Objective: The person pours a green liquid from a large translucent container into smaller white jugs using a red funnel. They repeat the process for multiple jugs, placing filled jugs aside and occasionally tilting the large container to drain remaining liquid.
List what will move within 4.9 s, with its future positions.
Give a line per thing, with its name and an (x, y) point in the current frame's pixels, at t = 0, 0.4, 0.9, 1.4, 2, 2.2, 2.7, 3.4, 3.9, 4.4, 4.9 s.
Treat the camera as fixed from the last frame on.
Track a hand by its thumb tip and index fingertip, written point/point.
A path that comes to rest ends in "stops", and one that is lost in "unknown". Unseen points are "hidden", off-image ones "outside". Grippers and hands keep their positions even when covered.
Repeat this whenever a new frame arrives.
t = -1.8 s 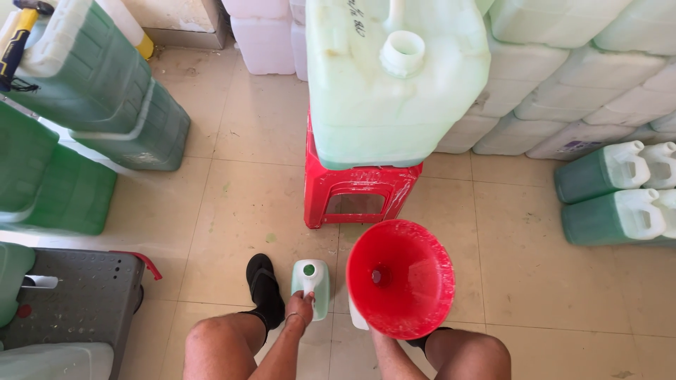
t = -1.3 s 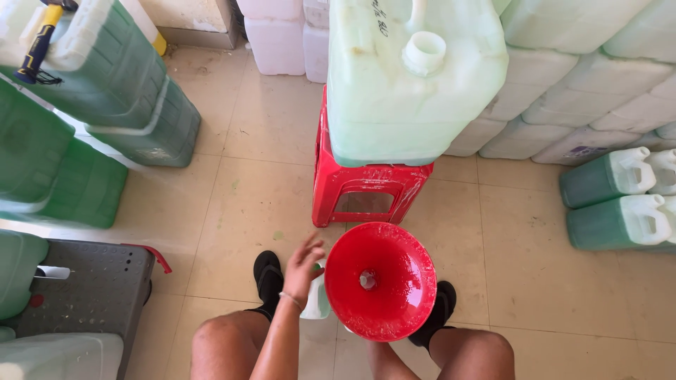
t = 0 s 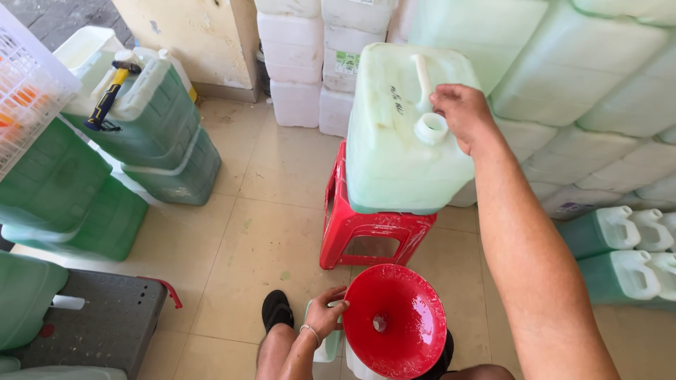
large translucent jerrycan: (410, 127) (409, 128) (416, 135) (413, 133) (420, 126) (425, 127) (428, 168) (429, 191) (429, 201) (426, 201) (423, 192)
red funnel: (394, 321) (397, 313) (400, 310) (399, 309) (403, 311) (403, 311) (401, 308) (398, 318) stops
left hand: (346, 302)/(346, 286) (349, 298)/(348, 280) (353, 296)/(351, 281) (357, 287)/(358, 269) (357, 197)/(371, 195) (360, 198)/(369, 192) (358, 292)/(345, 278) (358, 317)/(349, 292) stops
right hand: (432, 96)/(435, 90) (420, 89)/(430, 72) (424, 105)/(437, 77) (423, 103)/(437, 78) (426, 111)/(437, 85) (435, 114)/(434, 102) (431, 182)/(428, 179) (436, 268)/(433, 260) (436, 290)/(435, 280) (428, 287)/(423, 279) (423, 275)/(415, 271)

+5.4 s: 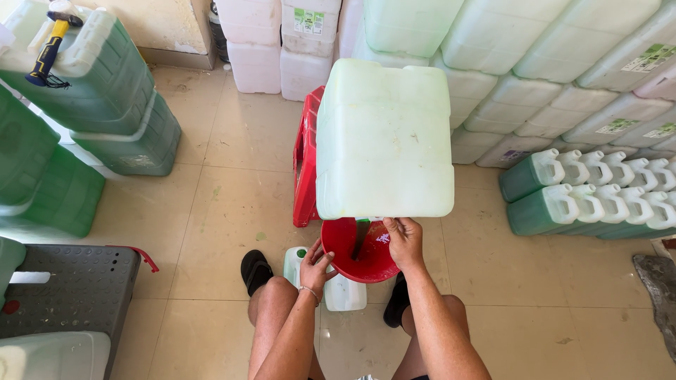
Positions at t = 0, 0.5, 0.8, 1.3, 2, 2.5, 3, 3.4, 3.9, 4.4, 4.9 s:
right hand: (387, 219)/(382, 214) (385, 221)/(380, 216) (389, 210)/(383, 206) (387, 224)/(383, 218) (383, 224)/(379, 221) stops

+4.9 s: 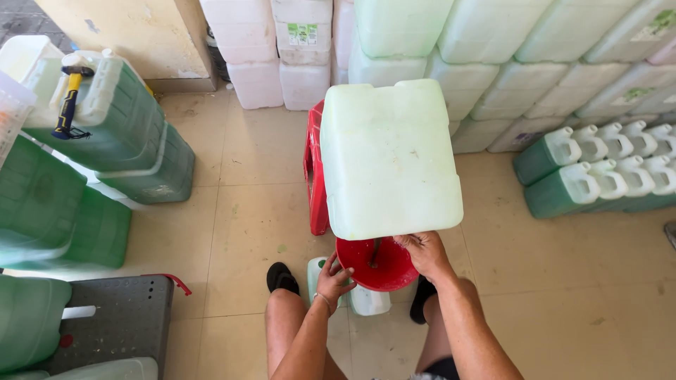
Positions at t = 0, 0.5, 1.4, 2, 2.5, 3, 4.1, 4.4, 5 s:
large translucent jerrycan: (390, 159) (391, 166) (376, 174) (365, 185) (355, 200) (352, 204) (374, 184) (374, 185) (393, 187)
red funnel: (378, 261) (397, 285) stops
left hand: (352, 269)/(337, 251) (318, 227)/(324, 228) (302, 177)/(326, 168) unknown
right hand: (396, 235)/(392, 232) (397, 241)/(392, 236) (405, 255)/(394, 249) (402, 266)/(396, 254) (404, 273)/(398, 263) (406, 277)/(400, 264) (416, 261)/(410, 245) (428, 222)/(427, 212) (421, 200)/(420, 189)

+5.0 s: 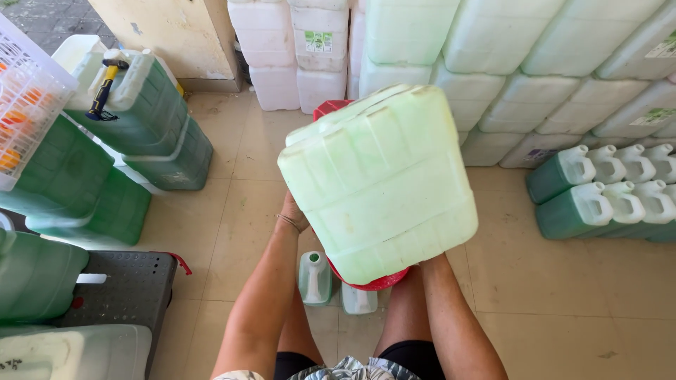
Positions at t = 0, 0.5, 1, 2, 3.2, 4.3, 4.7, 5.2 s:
large translucent jerrycan: (378, 184) (392, 175) (455, 180) (463, 194) (364, 182) (472, 213) (462, 201) (387, 180)
left hand: (300, 175)/(322, 169) (317, 166)/(308, 167) (361, 212)/(340, 162) (382, 229)/(359, 177) (298, 186)/(327, 175) (358, 224)/(360, 168) (380, 188)/(369, 155) (278, 169)/(310, 154)
right hand: (403, 198)/(405, 188) (406, 187)/(406, 177) (412, 203)/(410, 192) (406, 181)/(403, 172) (420, 178)/(415, 171) (430, 198)/(423, 190) (417, 190)/(411, 184) (425, 172)/(418, 166)

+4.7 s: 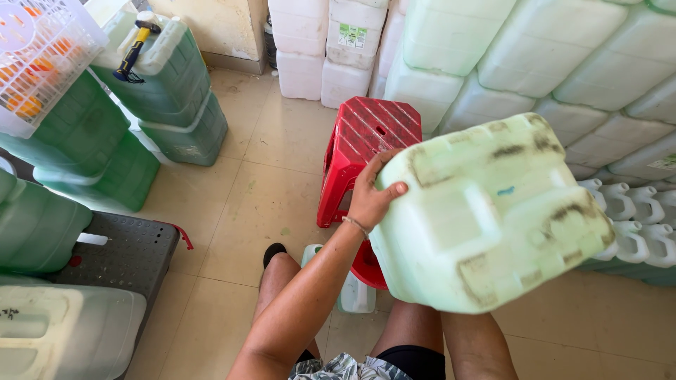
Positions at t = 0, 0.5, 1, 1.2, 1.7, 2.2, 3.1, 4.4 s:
large translucent jerrycan: (486, 213) (408, 183) (401, 177) (423, 175) (501, 223) (456, 193) (366, 192) (316, 182)
left hand: (410, 187)/(400, 155) (300, 156)/(333, 146) (291, 154)/(321, 143) (311, 158)/(329, 145) (426, 217)/(410, 170) (369, 164)/(366, 155) (288, 187)/(319, 175) (276, 208)/(310, 193)
right hand: (438, 197)/(431, 190) (449, 180)/(441, 173) (436, 175)/(429, 169) (435, 181)/(428, 175) (445, 193)/(436, 186) (434, 197)/(425, 192) (445, 192)/(438, 191) (381, 128)/(378, 117)

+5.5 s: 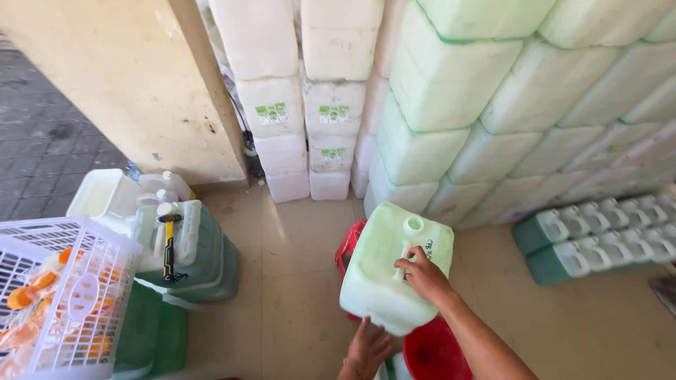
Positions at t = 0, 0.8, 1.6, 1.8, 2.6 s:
large translucent jerrycan: (397, 268) (396, 272) (322, 214) (329, 214) (351, 218)
left hand: (364, 315)/(370, 316) (330, 286)/(337, 292) (300, 237)/(295, 247) (309, 231)/(301, 239) (332, 228)/(329, 236)
right hand: (409, 278)/(399, 269) (392, 271)/(396, 273) (324, 217)/(325, 218) (330, 217)/(331, 219) (356, 226)/(358, 227)

